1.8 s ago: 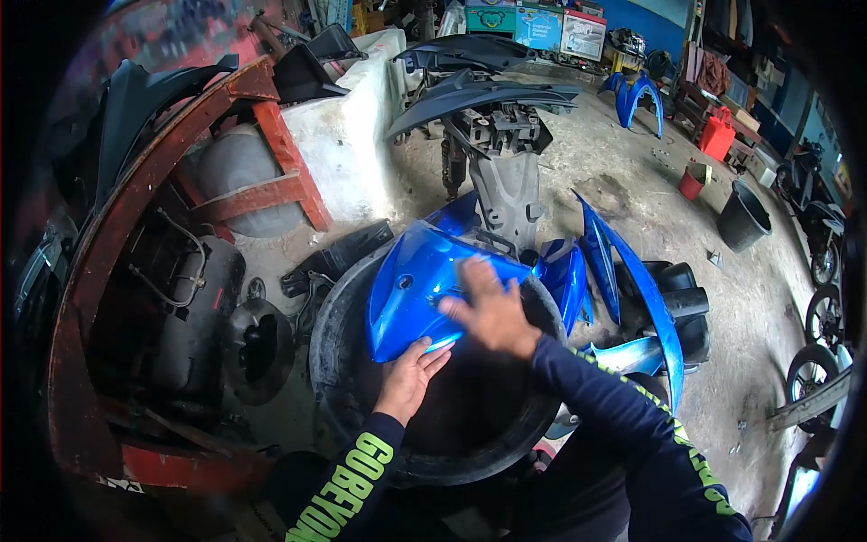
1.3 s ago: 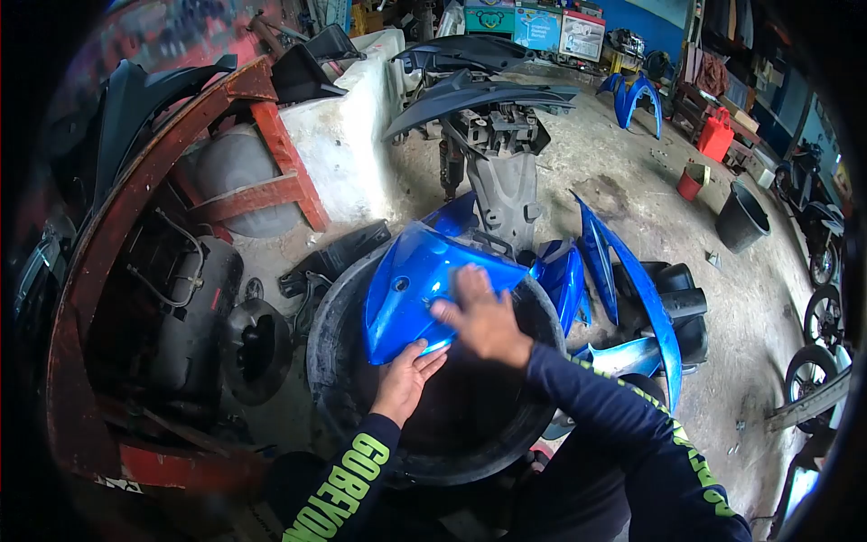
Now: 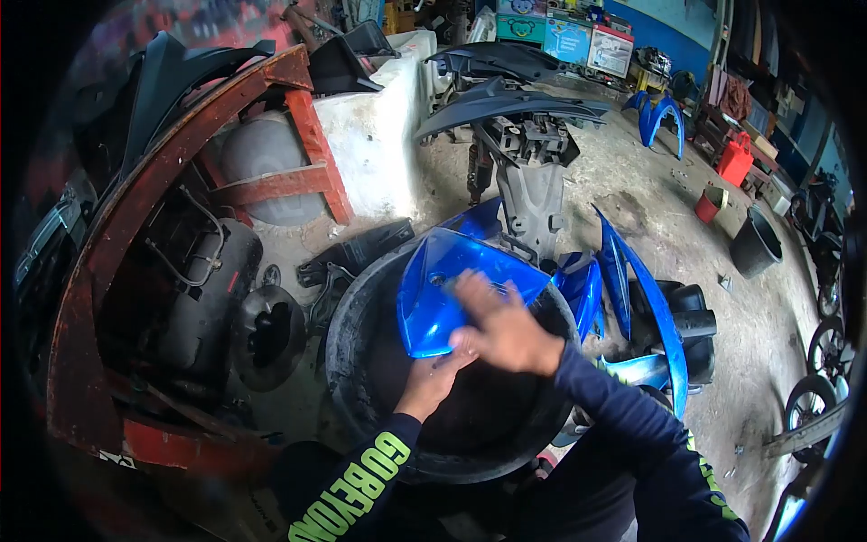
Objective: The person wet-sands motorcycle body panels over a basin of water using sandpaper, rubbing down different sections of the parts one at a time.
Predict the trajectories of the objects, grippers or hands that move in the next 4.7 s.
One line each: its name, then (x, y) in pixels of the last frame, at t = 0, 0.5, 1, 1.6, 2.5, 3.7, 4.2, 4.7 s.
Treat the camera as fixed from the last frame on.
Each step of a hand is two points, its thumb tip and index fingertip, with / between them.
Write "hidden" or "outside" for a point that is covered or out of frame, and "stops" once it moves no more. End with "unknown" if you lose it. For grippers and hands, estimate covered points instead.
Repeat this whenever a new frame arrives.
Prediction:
small gray sandpaper piece: (461, 287) (465, 278) (440, 309) (449, 296) (471, 286) (470, 306) (496, 284) (485, 275)
left hand: (467, 351)/(458, 320) (461, 348)/(455, 324) (468, 349)/(462, 325) (365, 320)/(425, 310) (392, 327)/(428, 321) (392, 328)/(423, 322) (399, 324)/(425, 317) (400, 321)/(427, 315)
right hand: (452, 348)/(455, 292) (450, 334)/(459, 280) (454, 348)/(447, 301) (452, 349)/(453, 293) (453, 349)/(461, 290) (464, 362)/(472, 304) (470, 333)/(493, 278) (462, 331)/(472, 277)

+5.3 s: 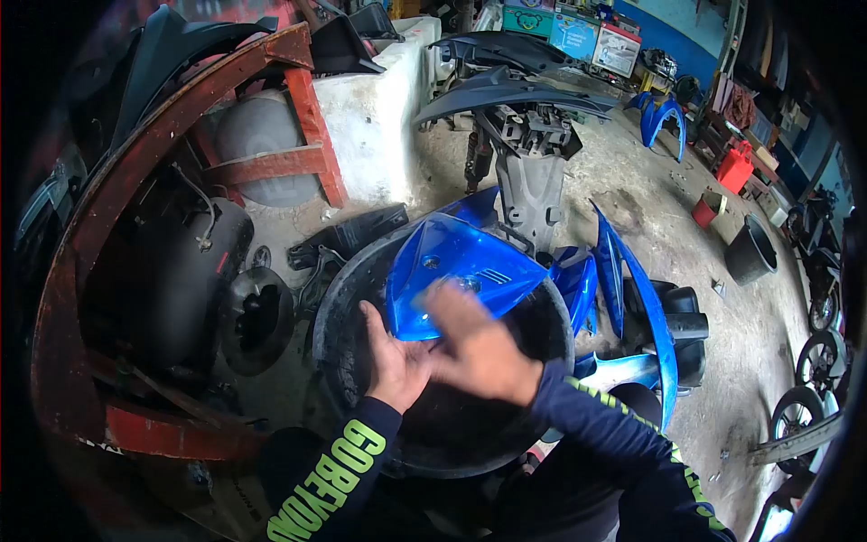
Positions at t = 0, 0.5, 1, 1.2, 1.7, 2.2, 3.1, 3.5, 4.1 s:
small gray sandpaper piece: (429, 298) (492, 266) (476, 258) (469, 262) (485, 276) (500, 280) (523, 276) (515, 289) (504, 300)
left hand: (362, 299)/(429, 297) (391, 299)/(425, 295) (431, 331)/(424, 318) (434, 333)/(425, 322) (424, 326)/(418, 321) (427, 325)/(418, 319) (425, 315)/(421, 312) (409, 302)/(414, 301) (413, 299)/(422, 296)
right hand: (422, 377)/(429, 303) (459, 317)/(477, 267) (457, 302)/(469, 256) (457, 298)/(475, 251) (466, 311)/(491, 265) (479, 290)/(512, 266) (496, 284)/(529, 267) (479, 330)/(506, 289) (501, 322)/(492, 301)

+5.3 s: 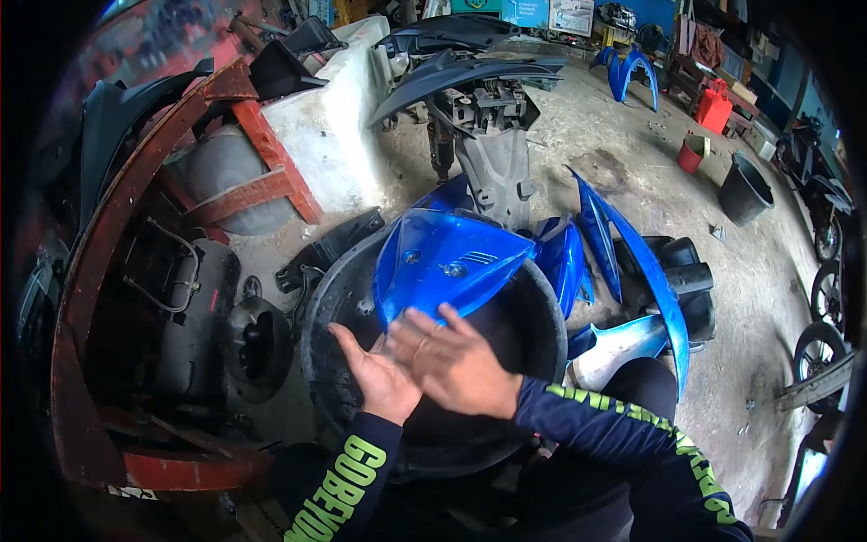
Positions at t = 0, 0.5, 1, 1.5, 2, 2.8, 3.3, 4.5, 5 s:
blue triangular motorcycle front panel: (442, 264) (431, 262) (407, 274) (399, 282) (400, 278) (418, 275) stops
small gray sandpaper piece: hidden (400, 331) (424, 305) (464, 282) (498, 250) (485, 266) (445, 301) (459, 289) (406, 316)
left hand: (326, 320)/(412, 297) (362, 304)/(397, 292) (346, 318)/(365, 308) (343, 319)/(357, 314) (338, 317)/(353, 311) (365, 314)/(376, 310) (371, 314)/(382, 307) (373, 316)/(383, 310) (378, 320)/(388, 314)
right hand: (428, 352)/(406, 324) (424, 365)/(397, 341) (459, 316)/(436, 286) (475, 307)/(464, 282) (500, 272)/(494, 244) (486, 292)/(475, 267) (465, 310)/(452, 292) (464, 305)/(453, 291) (434, 334)/(419, 320)

